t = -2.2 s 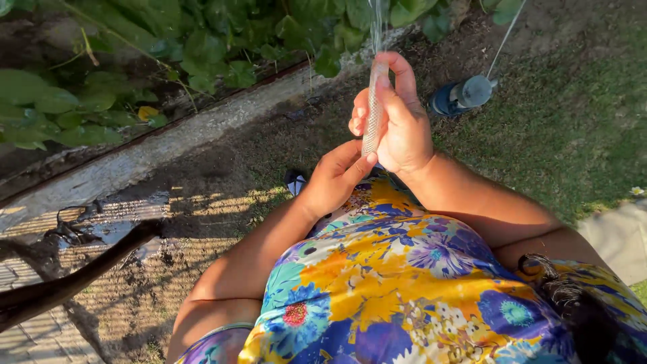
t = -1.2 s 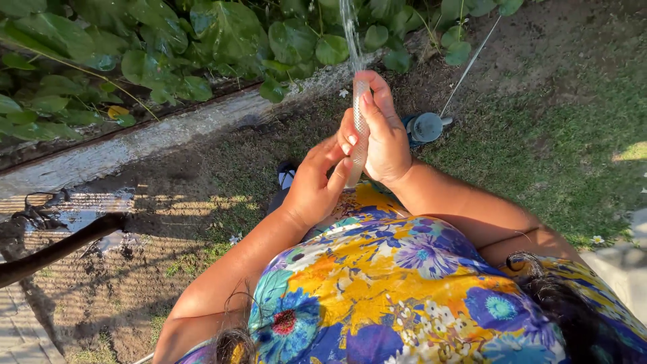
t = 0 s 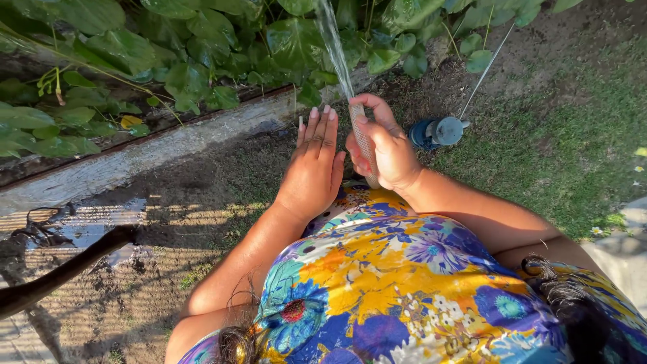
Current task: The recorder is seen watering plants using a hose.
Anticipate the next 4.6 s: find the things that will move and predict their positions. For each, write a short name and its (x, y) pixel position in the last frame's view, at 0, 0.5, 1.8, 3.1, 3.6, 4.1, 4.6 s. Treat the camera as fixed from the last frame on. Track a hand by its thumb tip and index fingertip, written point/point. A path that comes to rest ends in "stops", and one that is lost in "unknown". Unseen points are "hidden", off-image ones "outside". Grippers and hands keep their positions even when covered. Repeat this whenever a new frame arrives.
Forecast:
translucent braided garden hose: (362, 140) (298, 148) (295, 156) (530, 142) (555, 148) (549, 143) (512, 138)
left hand: (340, 155)/(332, 114) (283, 163)/(271, 123) (274, 173)/(263, 134) (503, 157)/(536, 118) (542, 166)/(576, 125) (548, 155)/(577, 115) (510, 150)/(537, 106)
right hand: (363, 119)/(353, 102) (291, 130)/(282, 114) (288, 137)/(285, 119) (543, 127)/(533, 113) (568, 131)/(557, 115) (559, 118)/(544, 110) (516, 112)/(505, 104)

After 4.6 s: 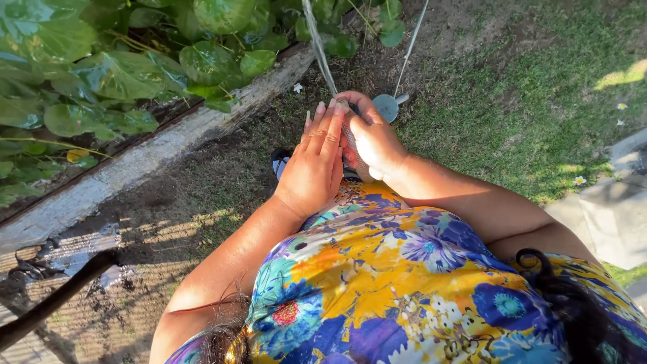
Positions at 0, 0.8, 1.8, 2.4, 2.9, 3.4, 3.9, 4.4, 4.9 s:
translucent braided garden hose: (350, 136) (302, 155) (185, 209) (161, 218) (180, 205) (173, 203) (170, 201) (184, 196) (226, 189)
left hand: (336, 154)/(337, 107) (286, 179)/(270, 139) (168, 236)/(132, 205) (151, 240)/(109, 210) (170, 225)/(137, 191) (167, 223)/(135, 189) (164, 221)/(130, 187) (176, 218)/(150, 180) (204, 208)/(190, 171)
right hand: (344, 109)/(336, 101) (284, 135)/(275, 127) (169, 196)/(156, 182) (136, 204)/(133, 191) (158, 188)/(155, 173) (151, 185)/(148, 172) (149, 184)/(145, 169) (164, 179)/(163, 162) (217, 169)/(217, 150)

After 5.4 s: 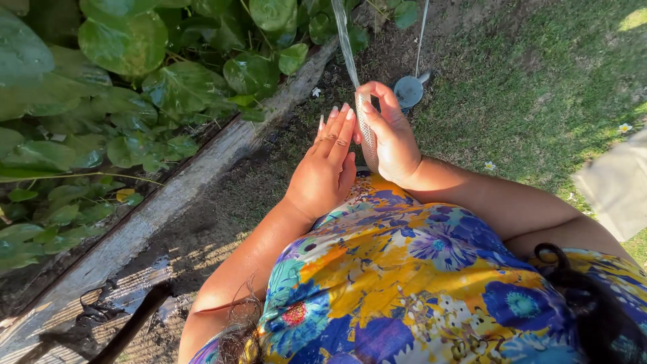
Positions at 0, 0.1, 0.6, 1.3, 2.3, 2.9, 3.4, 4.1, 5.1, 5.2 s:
translucent braided garden hose: (367, 130) (380, 124) (445, 103) (494, 95) (460, 189) (464, 218) (562, 122) outside outside outside
left hand: (349, 158)/(351, 111) (361, 152)/(367, 105) (428, 129)/(444, 77) (481, 123)/(496, 71) (458, 214)/(459, 178) (468, 251)/(463, 217) (570, 156)/(568, 114) outside/(636, 56) (583, 17)/outside (585, 10)/outside
right hand: (367, 105)/(362, 90) (380, 100)/(376, 84) (447, 77)/(444, 62) (496, 69)/(488, 54) (460, 167)/(452, 150) (461, 195)/(450, 184) (565, 92)/(552, 84) outside outside outside

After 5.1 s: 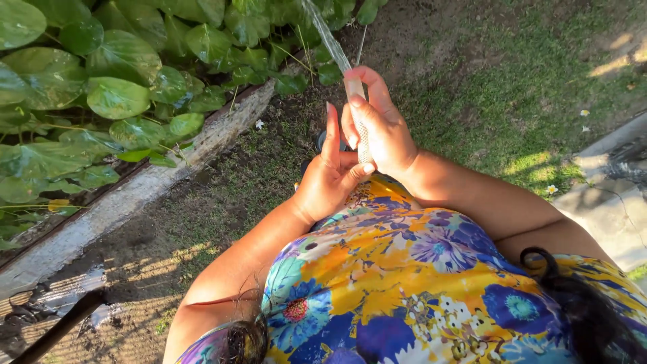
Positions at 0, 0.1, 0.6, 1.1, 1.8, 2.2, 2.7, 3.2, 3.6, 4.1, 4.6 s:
translucent braided garden hose: (360, 123) (364, 117) (378, 65) (379, 65) (352, 83) (340, 90) (339, 91) (356, 86) (367, 84) (358, 88) (337, 97)
left hand: (369, 168)/(323, 109) (373, 162)/(323, 102) (394, 115)/(349, 48) (393, 104)/(354, 47) (361, 116)/(328, 63) (345, 117)/(316, 70) (342, 120)/(316, 72) (359, 112)/(336, 63) (369, 109)/(348, 60) (358, 112)/(336, 66) (341, 119)/(315, 74)
right hand: (357, 100)/(348, 77) (360, 92)/(350, 67) (377, 43)/(362, 26) (373, 45)/(359, 29) (346, 59)/(331, 45) (331, 65)/(317, 51) (330, 66)/(317, 52) (349, 61)/(338, 46) (362, 58)/(350, 44) (349, 61)/(338, 47) (327, 70)/(315, 56)

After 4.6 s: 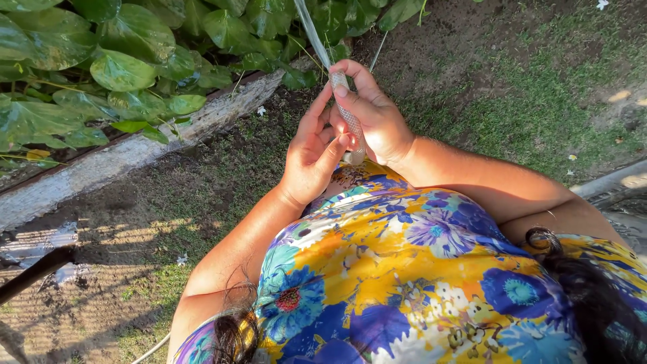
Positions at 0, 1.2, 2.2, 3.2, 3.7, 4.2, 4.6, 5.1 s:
translucent braided garden hose: (348, 114) (315, 123) (291, 134) (273, 147) (338, 151) (394, 161) (486, 178) (591, 206)
left hand: (347, 137)/(329, 87) (312, 147)/(295, 97) (294, 159)/(269, 110) (272, 168)/(257, 122) (332, 171)/(332, 129) (388, 183)/(386, 138) (479, 202)/(482, 157) (578, 227)/(595, 184)
right hand: (343, 87)/(333, 70) (306, 100)/(296, 80) (277, 110)/(267, 93) (262, 126)/(258, 108) (338, 127)/(339, 111) (399, 139)/(396, 124) (494, 158)/(487, 143) (605, 190)/(600, 171)

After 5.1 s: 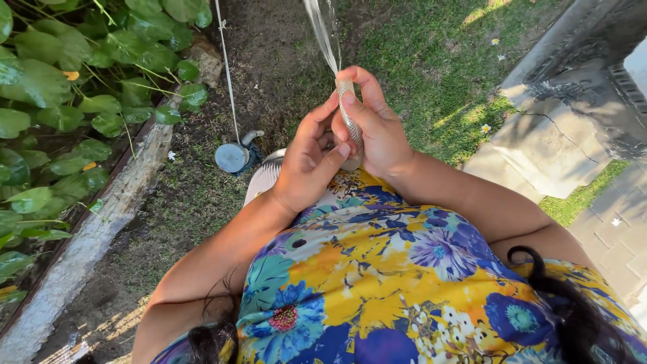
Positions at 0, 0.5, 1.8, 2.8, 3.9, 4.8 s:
translucent braided garden hose: (350, 120) (384, 94) outside outside outside outside
left hand: (348, 149)/(336, 96) (374, 125)/(373, 67) outside outside (177, 1)/outside (147, 24)/outside
right hand: (348, 97)/(342, 78) (388, 69)/(380, 49) outside outside outside outside

